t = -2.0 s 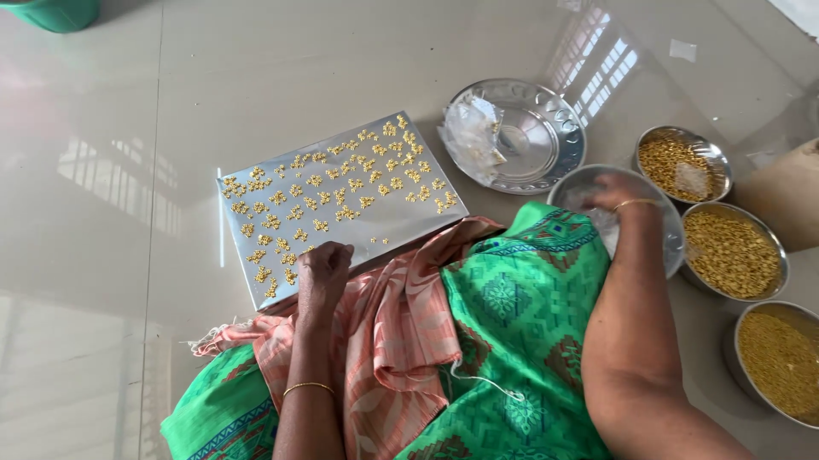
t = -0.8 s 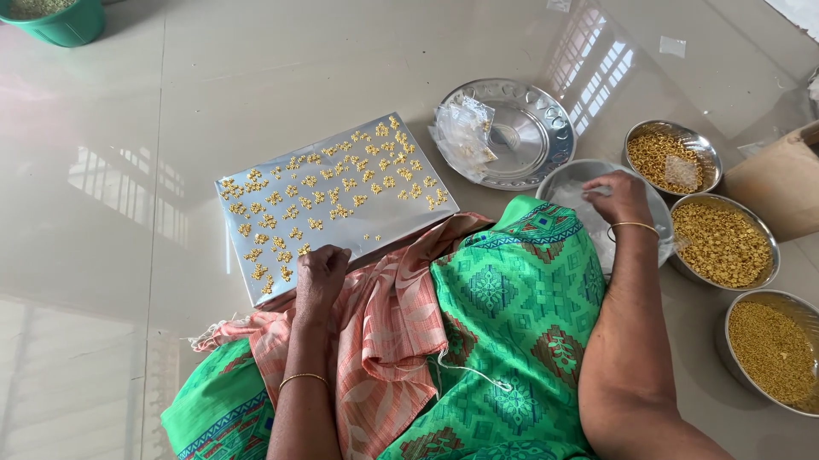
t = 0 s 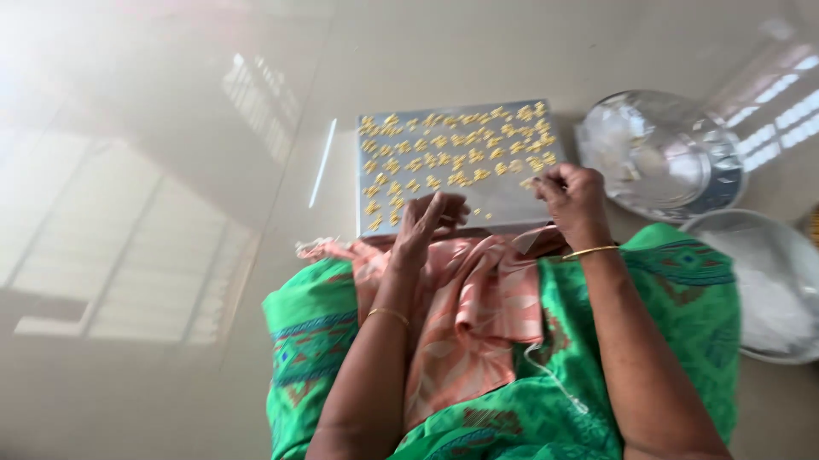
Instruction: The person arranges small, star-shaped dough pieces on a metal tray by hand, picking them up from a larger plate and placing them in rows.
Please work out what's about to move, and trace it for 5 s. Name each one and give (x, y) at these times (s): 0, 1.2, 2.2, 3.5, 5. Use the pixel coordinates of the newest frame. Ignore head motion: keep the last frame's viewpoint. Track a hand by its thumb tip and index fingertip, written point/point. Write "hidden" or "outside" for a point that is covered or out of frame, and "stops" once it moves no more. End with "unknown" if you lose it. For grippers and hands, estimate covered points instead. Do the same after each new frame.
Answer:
small clear plastic pouch: (526, 189) (469, 202) (477, 223) (458, 218) (460, 215)
bunch of small gold pieces: (564, 194) (564, 194) (564, 194) (557, 195) (478, 205)
left hand: (441, 195)/(461, 204) (461, 202)/(453, 206) (458, 219)/(472, 218) (439, 219)/(455, 200) (463, 222)/(452, 203)
right hand: (536, 177)/(540, 184) (474, 195)/(487, 187) (492, 206)/(490, 200) (555, 203)/(555, 190) (483, 211)/(475, 199)

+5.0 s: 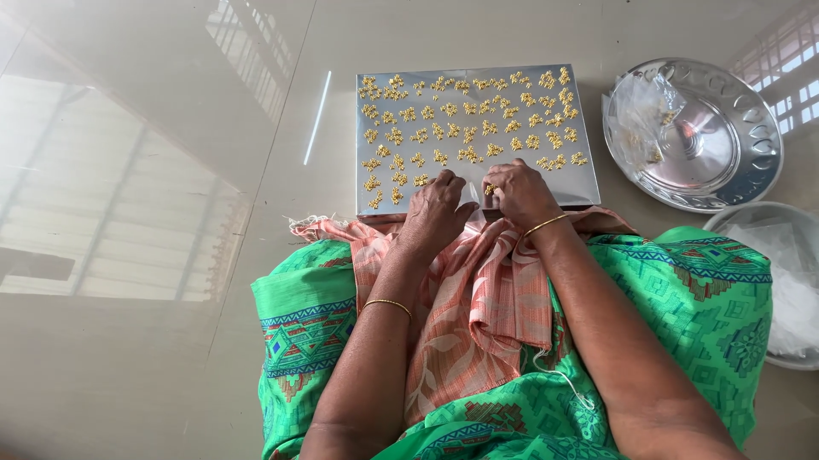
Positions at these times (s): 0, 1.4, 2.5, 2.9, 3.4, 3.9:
left hand: (473, 207)/(462, 187) (450, 201)/(456, 187) (452, 201)/(457, 189) (451, 201)/(455, 190) (458, 193)/(455, 193) (467, 192)/(463, 172)
right hand: (494, 195)/(485, 182) (513, 165)/(505, 158) (496, 193)/(498, 187) (496, 193)/(502, 189) (475, 188)/(466, 176) (502, 204)/(494, 200)

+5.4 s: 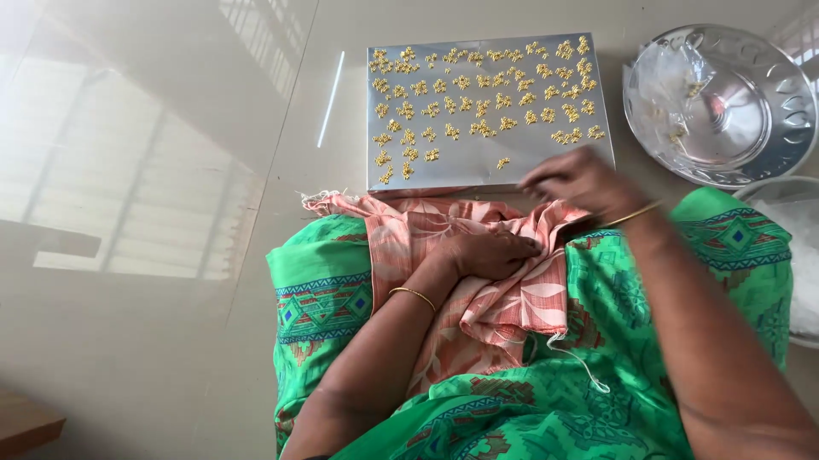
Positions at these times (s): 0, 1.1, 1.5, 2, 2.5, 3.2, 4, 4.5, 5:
small clear plastic pouch: hidden hidden hidden hidden hidden hidden (809, 170) outside (508, 164)
left hand: (527, 266)/(541, 255) (523, 268)/(523, 266) (492, 225)/(508, 217) (371, 135)/(340, 136) (380, 138)/(361, 152) (373, 137)/(343, 135) (405, 140)/(400, 143) (432, 146)/(427, 142) (462, 159)/(468, 149)
right hand: (538, 189)/(525, 185) (482, 213)/(477, 204) (502, 155)/(500, 150) (587, 129)/(591, 125) (575, 143)/(583, 138) (735, 258)/(764, 224) outside outside (528, 170)/(525, 171)

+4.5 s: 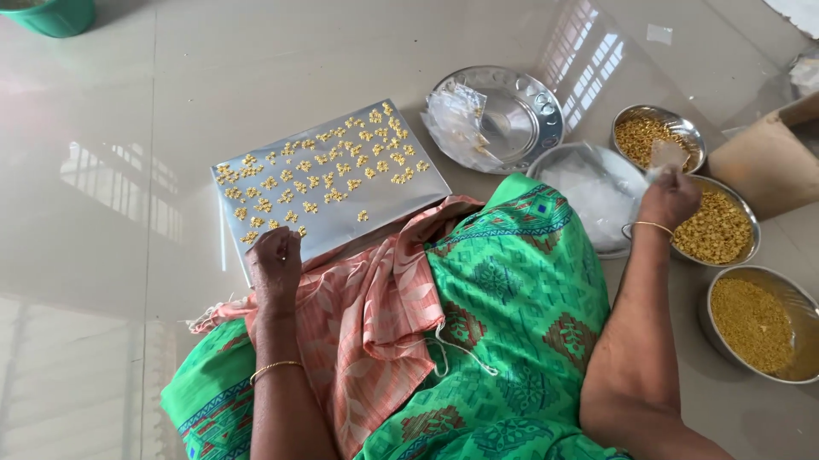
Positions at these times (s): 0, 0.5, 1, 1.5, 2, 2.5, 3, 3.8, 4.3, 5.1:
small clear plastic pouch: (667, 156) (364, 229) (347, 221) (337, 220) (342, 225) (345, 236) (340, 239) stops
bunch of small gold pieces: (403, 176) (403, 176) (403, 176) (403, 176) (403, 176) (403, 176) (378, 197) (347, 228) stops
left hand: (294, 235)/(289, 233) (319, 241)/(325, 228) (333, 242)/(334, 242) (339, 234)/(331, 241) (329, 235)/(327, 230) (329, 241)/(335, 228) (321, 242)/(331, 230) stops
right hand: (664, 169)/(658, 176) (382, 229)/(380, 230) (361, 207)/(354, 192) (337, 222)/(356, 222) (363, 229)/(360, 224) (429, 176)/(424, 162) (399, 202)/(387, 191) (368, 227)/(358, 219) (368, 212)/(364, 215) (366, 213)/(363, 215)

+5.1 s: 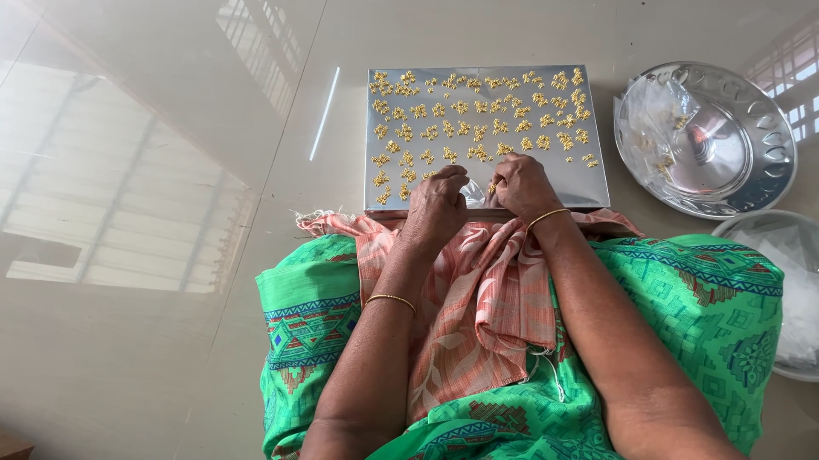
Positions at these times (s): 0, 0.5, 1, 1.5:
bunch of small gold pieces: (491, 188) (493, 186) (509, 180) (483, 182)
right hand: (501, 179)/(497, 181) (504, 173)/(498, 175) (520, 172)/(509, 167) (493, 175)/(479, 167)

